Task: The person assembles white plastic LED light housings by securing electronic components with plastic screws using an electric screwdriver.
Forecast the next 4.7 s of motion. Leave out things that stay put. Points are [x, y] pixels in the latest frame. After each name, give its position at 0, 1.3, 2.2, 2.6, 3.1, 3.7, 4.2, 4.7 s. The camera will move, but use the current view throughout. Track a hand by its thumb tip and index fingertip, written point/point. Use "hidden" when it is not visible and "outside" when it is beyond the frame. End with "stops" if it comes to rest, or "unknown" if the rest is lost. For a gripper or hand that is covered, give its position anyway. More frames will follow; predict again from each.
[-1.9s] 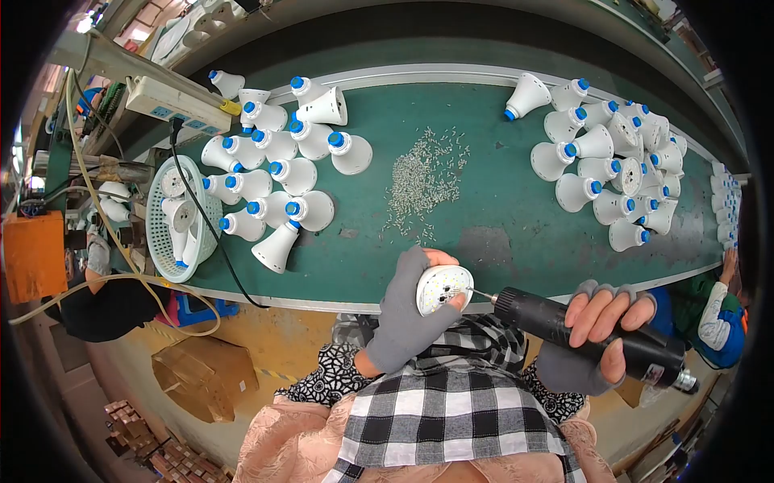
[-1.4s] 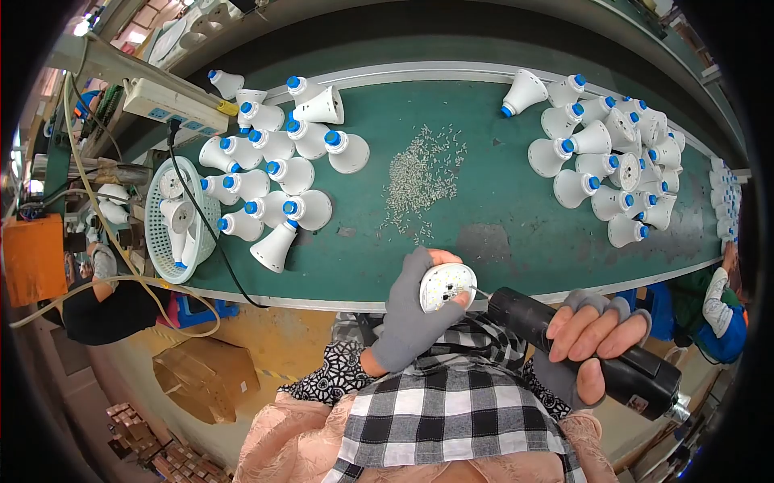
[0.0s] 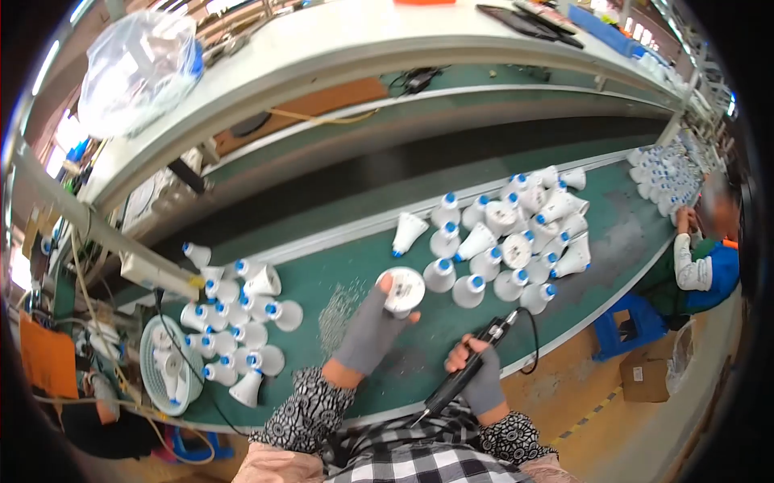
black electric screwdriver: [466, 368] [556, 319] [597, 292] [617, 289] [626, 257] [623, 253] [628, 249] [637, 243]
white LED housing with blue cap: [403, 291] [548, 242] [598, 233] [609, 224] [608, 223] hidden hidden hidden
pile of white LED housings: [514, 239] [528, 228] [574, 214] [592, 210] [602, 202] [599, 205] [608, 203] [604, 199]
white LED housing with blue cap: [469, 291] [491, 303] [526, 312] [526, 312] [526, 312] [526, 312] [585, 261] [598, 227]
white LED housing with blue cap: [409, 232] [440, 227] [480, 202] stops
white LED housing with blue cap: hidden hidden [527, 190] [535, 188] [544, 195] stops
left hand: [382, 276]/[406, 277] [487, 256]/[455, 228] [564, 227]/[554, 201] [581, 208]/[575, 184] [594, 189]/[589, 170] [516, 326]/[485, 258] [594, 291]/[587, 239] [608, 247]/[594, 201]
right hand: [473, 341]/[468, 340] [555, 298]/[562, 303] [603, 271]/[600, 276] [628, 270]/[627, 275] [634, 239]/[632, 242] [633, 235]/[630, 238] [633, 234]/[633, 239] [639, 233]/[640, 239]

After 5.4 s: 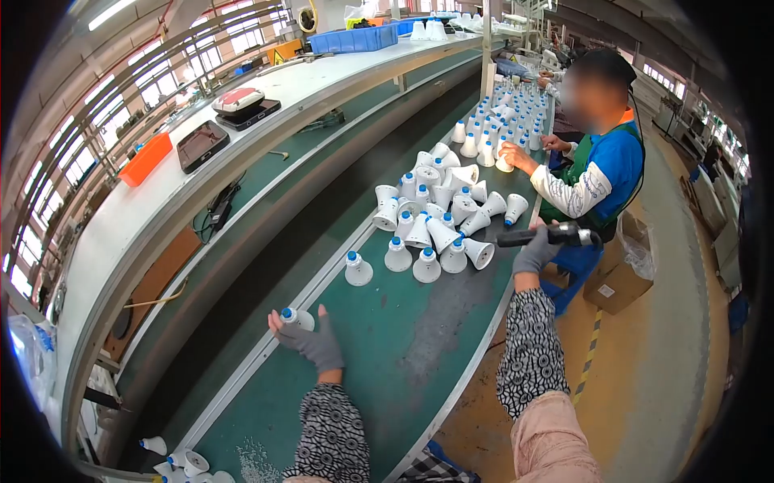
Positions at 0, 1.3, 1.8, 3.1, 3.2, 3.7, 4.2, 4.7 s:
black electric screwdriver: [544, 237] [477, 320] [459, 362] outside outside outside outside outside
white LED housing with blue cap: [154, 446] [154, 446] [154, 446] outside outside outside outside outside
left hand: [320, 311]/[277, 309] [424, 303]/[413, 291] outside outside outside outside outside outside
right hand: [538, 221]/[555, 221] [481, 288]/[478, 291] [464, 332]/[454, 329] outside outside outside outside outside

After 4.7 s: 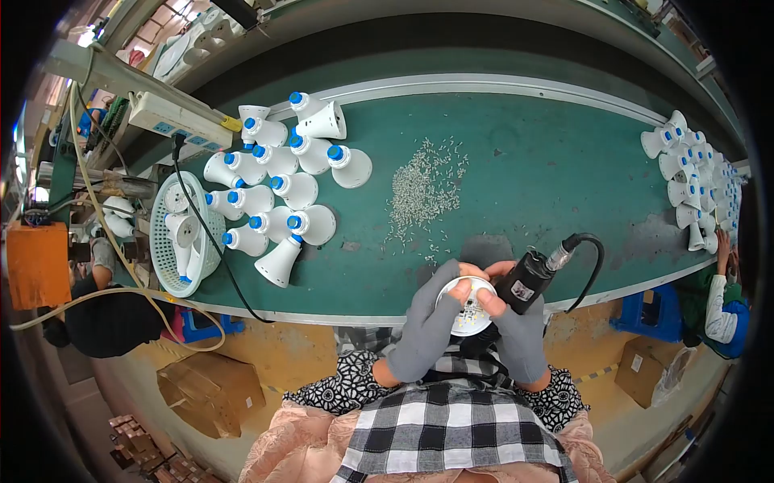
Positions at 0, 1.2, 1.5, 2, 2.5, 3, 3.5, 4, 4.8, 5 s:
black electric screwdriver: [513, 297] [524, 283] [528, 281] [516, 286] [592, 222] [579, 226] [592, 249] [594, 263] [600, 273] [600, 274]
white LED housing with blue cap: [467, 305] [482, 288] [477, 289] [465, 289] [446, 284] [440, 293] [460, 301] [461, 314] [467, 320] [467, 321]
left hand: [465, 283]/[483, 280] [462, 266]/[488, 256] [463, 270]/[485, 253] [473, 274]/[485, 264] [459, 271]/[467, 267] [453, 281]/[455, 270] [474, 306]/[480, 279] [478, 319]/[489, 291] [481, 322]/[494, 297] [477, 325]/[494, 299]
right hand: [481, 293]/[490, 269] [509, 270]/[501, 259] [517, 266]/[507, 253] [492, 283]/[496, 261] [617, 203]/[618, 189] [598, 200]/[593, 200] [630, 223]/[622, 222] [631, 233]/[624, 230] [639, 245]/[634, 235] [640, 249]/[635, 235]

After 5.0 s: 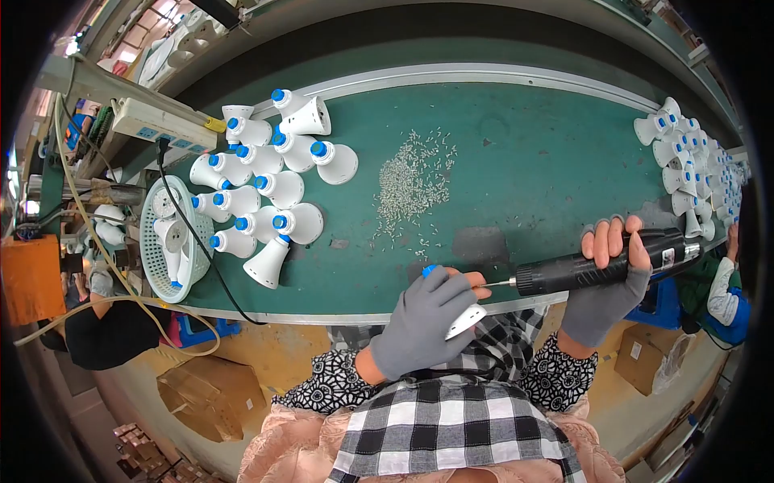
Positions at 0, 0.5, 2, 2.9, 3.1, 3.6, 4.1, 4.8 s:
black electric screwdriver: [597, 266] [600, 279] [539, 365] [598, 311] [542, 261] [514, 257] [624, 257] [610, 251]
white LED housing with blue cap: [461, 318] [453, 306] [445, 290] [436, 279] [443, 262] [460, 265] [444, 278] [464, 284]
left hand: [471, 321]/[488, 294] [471, 304]/[473, 283] [453, 284]/[456, 266] [449, 270]/[450, 255] [442, 251]/[445, 231] [467, 287]/[457, 233] [464, 288]/[459, 262] [482, 295]/[483, 259]
right hand: [639, 239]/[633, 225] [653, 266]/[648, 247] [509, 422]/[569, 383] [658, 320]/[653, 300] [510, 255]/[521, 223] [482, 265]/[485, 230] [643, 249]/[652, 235] [638, 232]/[637, 230]

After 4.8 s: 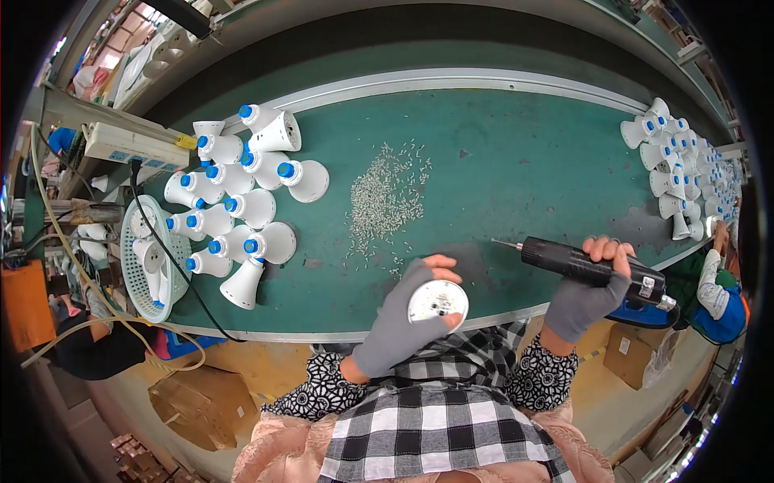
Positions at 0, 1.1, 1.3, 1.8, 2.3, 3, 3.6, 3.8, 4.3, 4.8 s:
black electric screwdriver: [593, 270] [589, 291] [592, 292] [593, 298] [568, 345] [557, 282] [567, 288] [578, 344] [536, 394] [530, 391]
white LED housing with blue cap: [438, 308] [451, 327] [451, 326] [451, 324] [436, 303] [447, 289] [473, 326] [443, 299] [436, 294] [436, 294]
left hand: [456, 319]/[457, 281] [459, 339]/[478, 297] [459, 335]/[478, 297] [462, 335]/[472, 297] [456, 311]/[448, 283] [452, 297]/[446, 262] [489, 369]/[488, 295] [476, 330]/[449, 265] [470, 311]/[433, 265] [472, 308]/[432, 264]
right hand: [623, 252]/[622, 248] [632, 274]/[631, 260] [633, 275]/[633, 260] [635, 288]/[639, 269] [604, 353]/[625, 329] [587, 265]/[598, 249] [613, 278]/[617, 266] [641, 372]/[643, 342] [571, 443]/[601, 397] [560, 450]/[594, 398]

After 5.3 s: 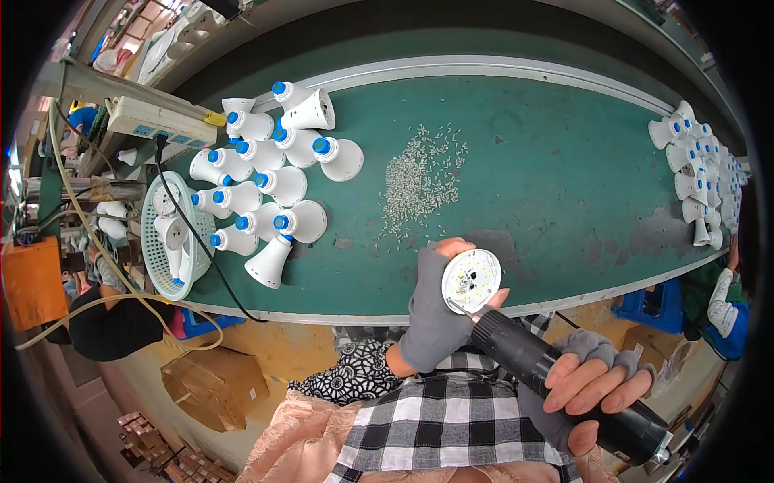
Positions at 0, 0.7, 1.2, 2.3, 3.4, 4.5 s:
black electric screwdriver: [566, 384] [579, 388] [624, 299] [564, 201] [602, 257] [608, 269]
white LED housing with blue cap: [470, 281] [478, 288] [467, 280] [423, 268] [468, 305] [470, 310]
left hand: [501, 294]/[467, 248] [507, 300]/[479, 256] [492, 316]/[466, 252] [439, 292]/[437, 260] [483, 345]/[492, 271] [478, 333]/[490, 279]
right hand: [584, 436]/[623, 393] [563, 439]/[615, 391] [675, 292]/[671, 277] [586, 173]/[580, 175] [649, 235]/[644, 224] [656, 256]/[652, 235]

